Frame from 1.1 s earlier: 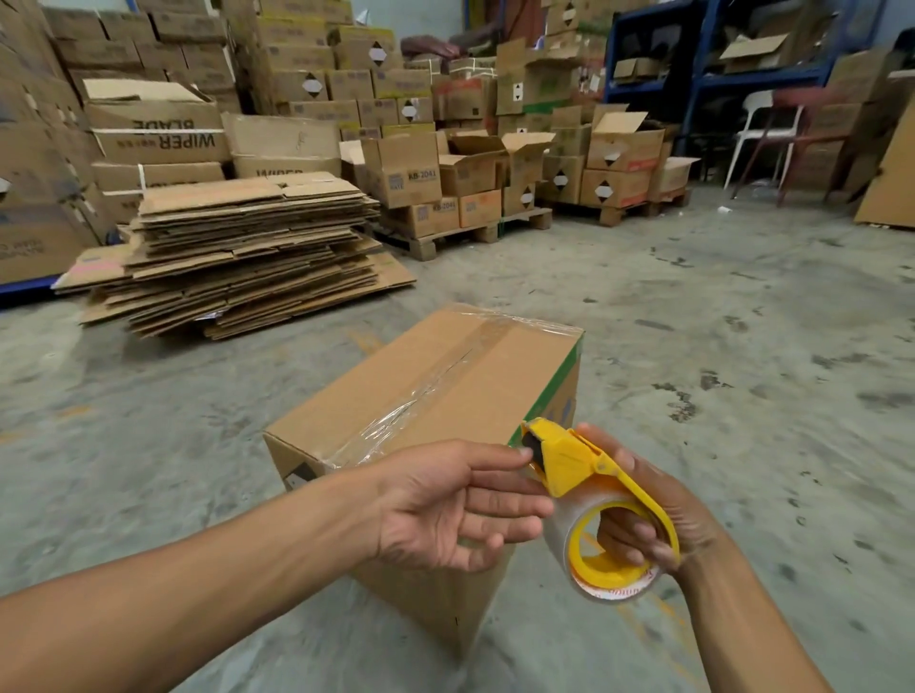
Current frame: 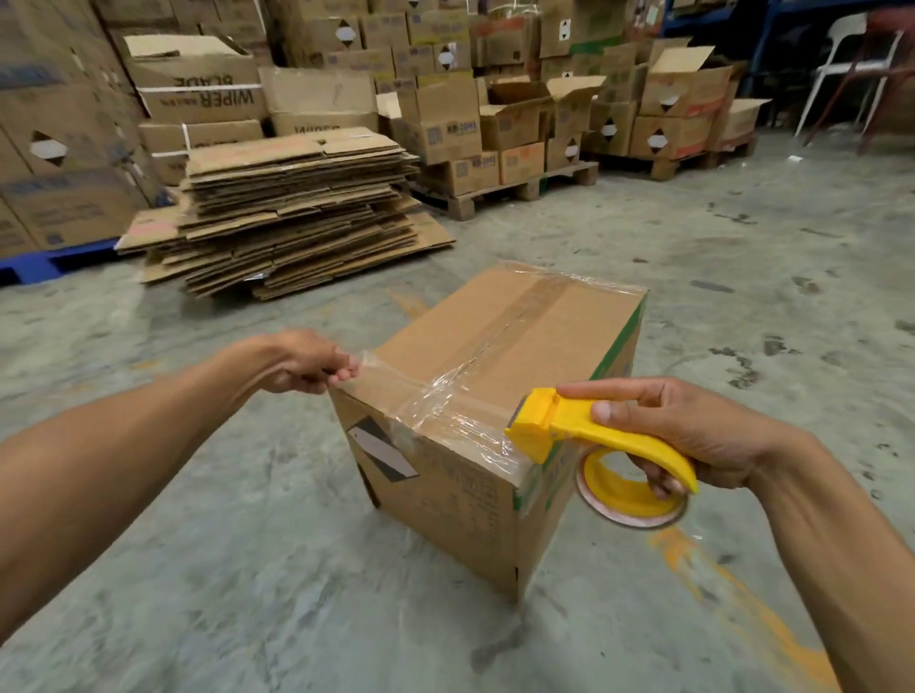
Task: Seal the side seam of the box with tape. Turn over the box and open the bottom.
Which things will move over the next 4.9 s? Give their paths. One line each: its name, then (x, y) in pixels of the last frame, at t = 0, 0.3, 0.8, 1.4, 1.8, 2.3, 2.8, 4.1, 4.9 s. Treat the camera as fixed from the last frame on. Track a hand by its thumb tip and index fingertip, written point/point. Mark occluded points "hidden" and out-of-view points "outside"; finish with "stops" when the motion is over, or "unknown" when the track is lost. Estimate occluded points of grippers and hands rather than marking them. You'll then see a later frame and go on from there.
yellow tape dispenser: (608, 450) (513, 404) (481, 422) (487, 424) (495, 427) (573, 462) (591, 472) (651, 620) (492, 636)
left hand: (355, 362)/(361, 374) (311, 346)/(319, 357) (316, 367)/(324, 375) (313, 349)/(309, 325) (411, 397)/(440, 369) (422, 404)/(446, 375) (509, 427)/(534, 397) (542, 447)/(543, 385) (337, 455)/(359, 417)
right hand: (595, 413)/(554, 390) (492, 371)/(466, 354) (453, 386)/(442, 375) (456, 388)/(446, 378) (461, 393)/(449, 382) (530, 421)/(510, 408) (535, 432)/(521, 421) (602, 594)/(590, 585) (512, 674)/(438, 665)

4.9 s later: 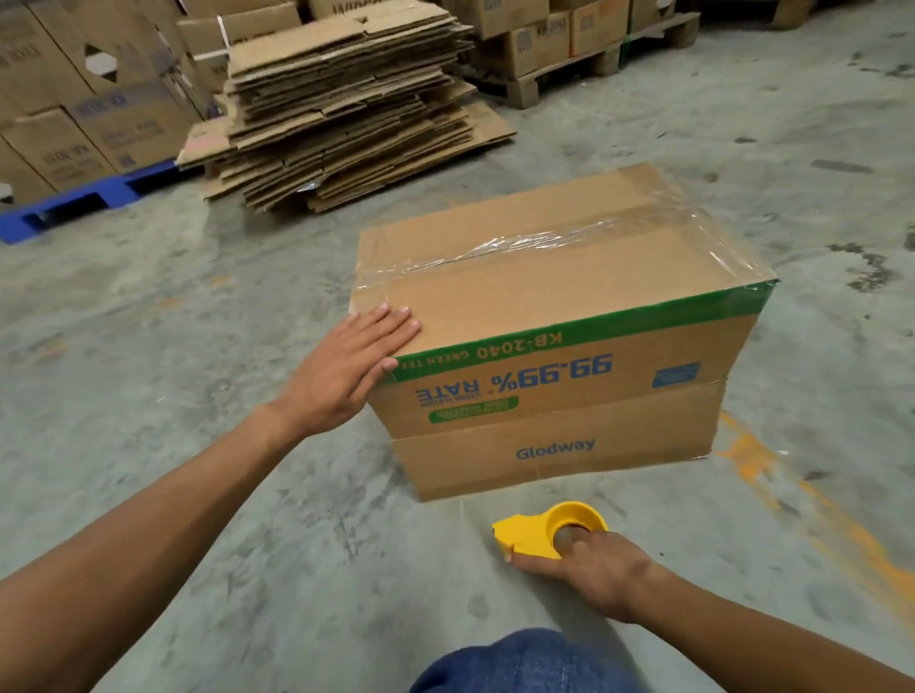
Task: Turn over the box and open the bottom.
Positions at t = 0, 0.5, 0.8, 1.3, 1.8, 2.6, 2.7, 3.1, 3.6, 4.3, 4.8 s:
brown cardboard box with green stripe: (558, 329) (559, 336) (545, 355) (538, 348) (407, 265) (403, 358) (404, 357) (403, 356) (404, 353) (345, 274) (372, 350)
yellow tape dispenser: (550, 532) (538, 508) stops
left hand: (393, 356)/(414, 320) (405, 298)/(382, 268) (404, 267)/(382, 249) (387, 265)/(377, 268) (220, 256)/(165, 223) (237, 377)/(229, 367) (240, 374)/(217, 368) (258, 341)/(210, 343) (264, 336)/(231, 337) (200, 363)/(103, 355) (278, 453)/(225, 452)
right hand: (569, 565)/(498, 552) (515, 350)/(520, 351) (594, 210)/(590, 192) (639, 200)/(658, 183) (529, 172)/(552, 116) (502, 248)/(498, 249) (495, 255)/(495, 245) (493, 245)/(503, 236) (502, 218)/(505, 259) (494, 209)/(482, 212) (482, 321)/(492, 306)

